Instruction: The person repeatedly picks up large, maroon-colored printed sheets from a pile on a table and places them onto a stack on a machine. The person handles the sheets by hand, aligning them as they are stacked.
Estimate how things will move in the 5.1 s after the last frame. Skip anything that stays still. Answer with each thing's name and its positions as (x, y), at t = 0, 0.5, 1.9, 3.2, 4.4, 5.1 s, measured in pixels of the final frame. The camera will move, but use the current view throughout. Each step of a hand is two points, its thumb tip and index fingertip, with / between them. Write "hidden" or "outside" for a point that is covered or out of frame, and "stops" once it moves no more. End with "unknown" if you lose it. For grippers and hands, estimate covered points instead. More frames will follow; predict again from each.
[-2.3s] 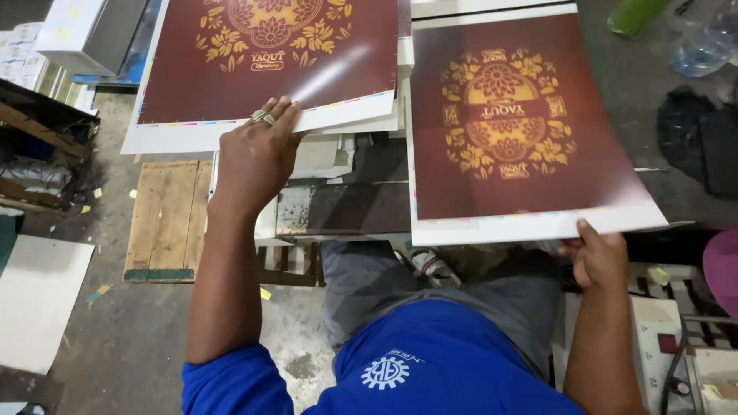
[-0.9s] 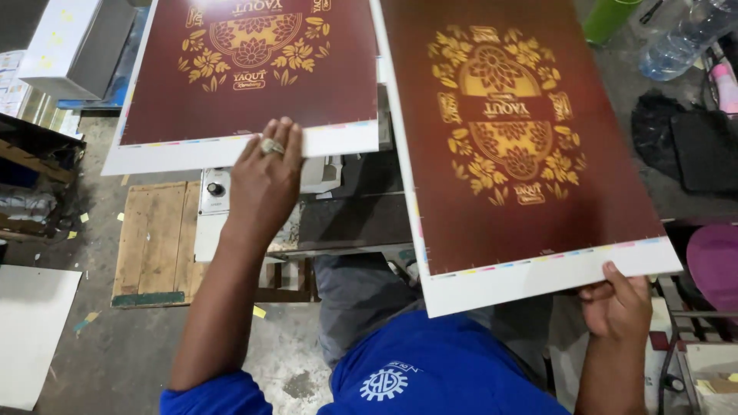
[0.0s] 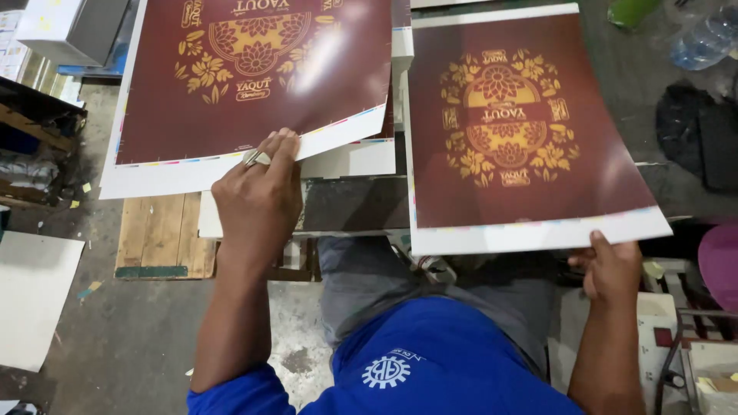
maroon printed sheet: (505, 118) (495, 75) (495, 75) hidden hidden hidden
maroon printed sheet: (256, 35) (262, 42) (532, 153) (507, 37) (507, 37) hidden
maroon printed sheet: hidden hidden (252, 7) (301, 77) (519, 145) (528, 85)
maroon printed sheet: hidden hidden hidden (167, 46) outside (207, 14)
left hand: (290, 153)/(293, 137) (298, 171)/(302, 149) (297, 149)/(303, 111) (447, 245)/(445, 208) (270, 92)/(270, 72) (263, 100)/(263, 86)
right hand: (594, 231)/(600, 218) (575, 214)/(581, 200) (615, 279)/(622, 273) (486, 197)/(484, 178) (627, 264)/(632, 255) (581, 158)/(584, 148)

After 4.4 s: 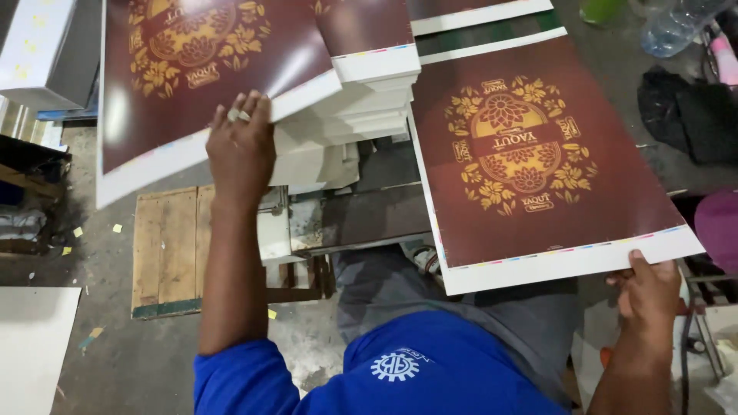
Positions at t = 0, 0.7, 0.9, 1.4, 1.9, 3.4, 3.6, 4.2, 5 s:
maroon printed sheet: (517, 148) (520, 90) (502, 68) outside outside hidden hidden hidden hidden
maroon printed sheet: (196, 35) (205, 52) (202, 46) (279, 74) (385, 112) outside outside hidden hidden
maroon printed sheet: (363, 17) (363, 17) (363, 17) (363, 17) (363, 17) outside outside (519, 59) (514, 82)
maroon printed sheet: hidden hidden hidden hidden hidden (363, 53) (363, 53) (363, 53) (294, 1)
left hand: (268, 119)/(267, 99) (262, 127)/(261, 113) (260, 126)/(258, 111) (386, 182)/(378, 148) (396, 226)/(377, 182) (301, 97)/(298, 87) (420, 169)/(417, 142) (337, 136)/(307, 90) (328, 138)/(310, 107)
right hand: (631, 251)/(635, 241) (573, 152)/(575, 141) (568, 132)/(563, 128) (448, 202)/(437, 189) (519, 230)/(517, 219) (543, 165)/(544, 157) (495, 186)/(490, 171) (597, 214)/(599, 200) (552, 202)/(554, 192)

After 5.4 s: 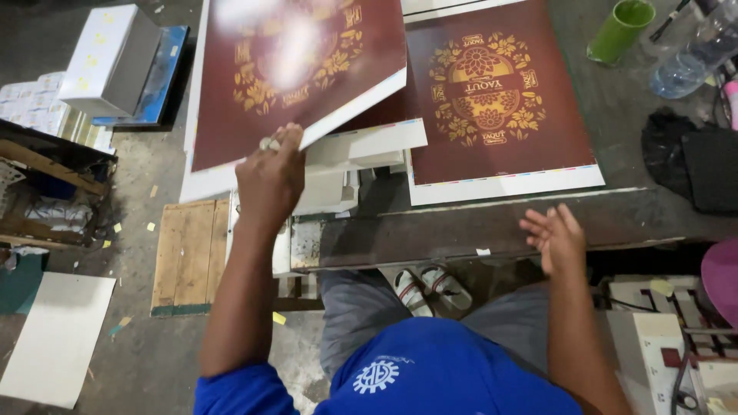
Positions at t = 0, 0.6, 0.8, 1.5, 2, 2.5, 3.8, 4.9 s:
maroon printed sheet: (297, 46) (430, 77) (495, 96) (510, 160) (491, 114) (501, 68) (501, 68) hidden
maroon printed sheet: (386, 113) (386, 113) (386, 113) (300, 46) (301, 56) (361, 88) (511, 165) (491, 38)
maroon printed sheet: hidden hidden hidden hidden (390, 119) (390, 119) (307, 50) (381, 96)
left hand: (301, 149)/(299, 130) (447, 251)/(440, 207) (354, 174)/(335, 142) (314, 159)/(302, 126) (294, 150)/(296, 126) (416, 230)/(426, 192) (313, 174)/(301, 140) (421, 242)/(424, 207)
right hand: (549, 212)/(553, 203) (497, 218)/(490, 205) (561, 238)/(566, 221) (566, 274)/(572, 262) (547, 213)/(548, 205) (475, 219)/(471, 199) (558, 276)/(561, 265) (470, 213)/(460, 195)

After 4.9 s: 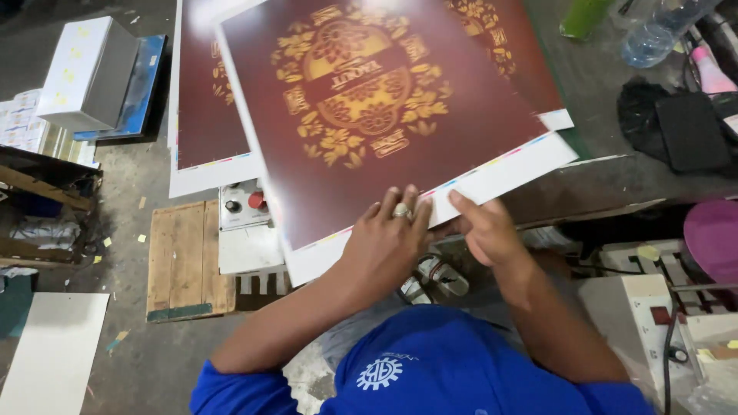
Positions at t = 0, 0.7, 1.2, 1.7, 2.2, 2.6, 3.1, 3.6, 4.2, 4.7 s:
maroon printed sheet: (360, 85) (520, 133) (501, 153) (477, 99) (462, 30) (462, 30) (462, 30) (462, 30) hidden hidden
maroon printed sheet: (210, 75) (281, 43) (288, 51) (281, 60) (371, 53) (476, 94) (503, 153) (491, 135) (484, 82) (484, 82)
maroon printed sheet: hidden hidden hidden (363, 112) (363, 112) (363, 112) (262, 43) (266, 49) (301, 66) (423, 83)
left hand: (411, 226)/(411, 190) (265, 144)/(262, 126) (283, 167)/(285, 147) (273, 153)/(270, 139) (410, 215)/(411, 186) (347, 202)/(342, 167) (282, 140)/(279, 136) (293, 152)/(290, 143) (355, 188)/(359, 167) (353, 194)/(347, 167)
right hand: (458, 195)/(447, 178) (591, 263)/(595, 253) (560, 259)/(562, 248) (539, 192)/(536, 185) (474, 198)/(468, 176) (571, 228)/(576, 215) (580, 266)/(585, 251) (560, 235)/(566, 223) (514, 212)/(515, 193) (540, 211)/(541, 196)

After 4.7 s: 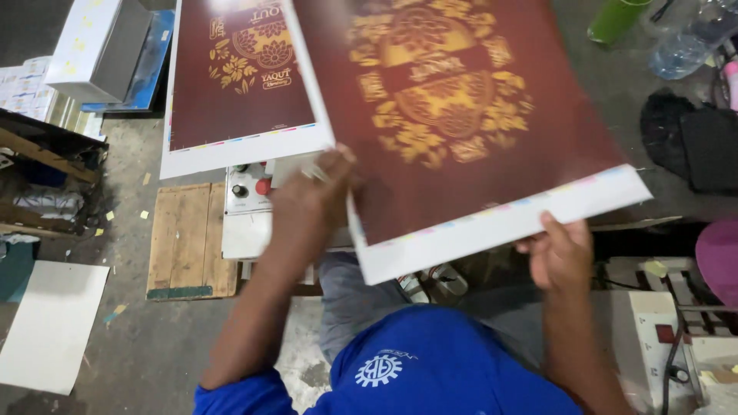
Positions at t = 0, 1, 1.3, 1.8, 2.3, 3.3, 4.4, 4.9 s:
maroon printed sheet: (436, 75) (505, 149) (493, 117) (485, 81) (485, 81) (485, 81) hidden hidden
maroon printed sheet: (248, 40) (249, 35) (246, 37) (285, 68) (404, 89) (510, 157) (482, 6) (482, 6)
maroon printed sheet: hidden (390, 55) (390, 55) (390, 55) (390, 55) (292, 32) (405, 57) (545, 121)
maroon printed sheet: hidden hidden hidden hidden hidden hidden (240, 43) (288, 26)
left hand: (356, 186)/(352, 158) (294, 136)/(287, 123) (290, 133)/(284, 128) (347, 176)/(347, 156) (373, 193)/(361, 172) (308, 154)/(297, 122) (446, 228)/(451, 188) (321, 158)/(305, 122)
right hand: (544, 214)/(546, 198) (572, 269)/(578, 257) (560, 218)/(564, 206) (526, 221)/(529, 204) (524, 213)/(525, 199) (592, 276)/(603, 265) (483, 204)/(472, 187) (599, 258)/(603, 249)

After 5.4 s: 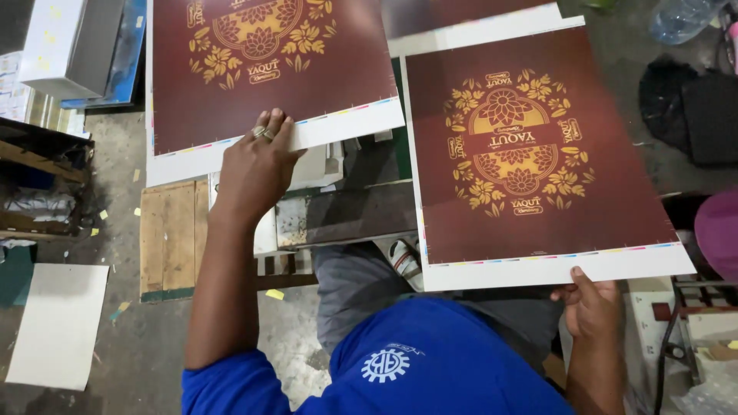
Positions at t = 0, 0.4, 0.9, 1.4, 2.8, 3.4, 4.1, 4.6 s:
maroon printed sheet: (517, 144) (496, 119) (472, 61) (460, 32) hidden hidden hidden hidden
maroon printed sheet: (262, 23) (263, 27) (253, 39) (232, 24) (412, 41) (489, 60) outside hidden
maroon printed sheet: hidden hidden hidden hidden (217, 13) (262, 11) outside (412, 25)
left hand: (292, 146)/(286, 123) (297, 149)/(290, 125) (281, 136)/(278, 119) (284, 144)/(283, 127) (354, 163)/(337, 131) (306, 151)/(300, 119) (254, 130)/(250, 102) (396, 209)/(387, 174)
right hand: (575, 269)/(579, 257) (551, 227)/(555, 215) (547, 159)/(529, 169) (520, 117)/(515, 123) (533, 187)/(536, 172) (554, 172)/(559, 161) (498, 129)/(501, 115) (518, 181)/(521, 163)

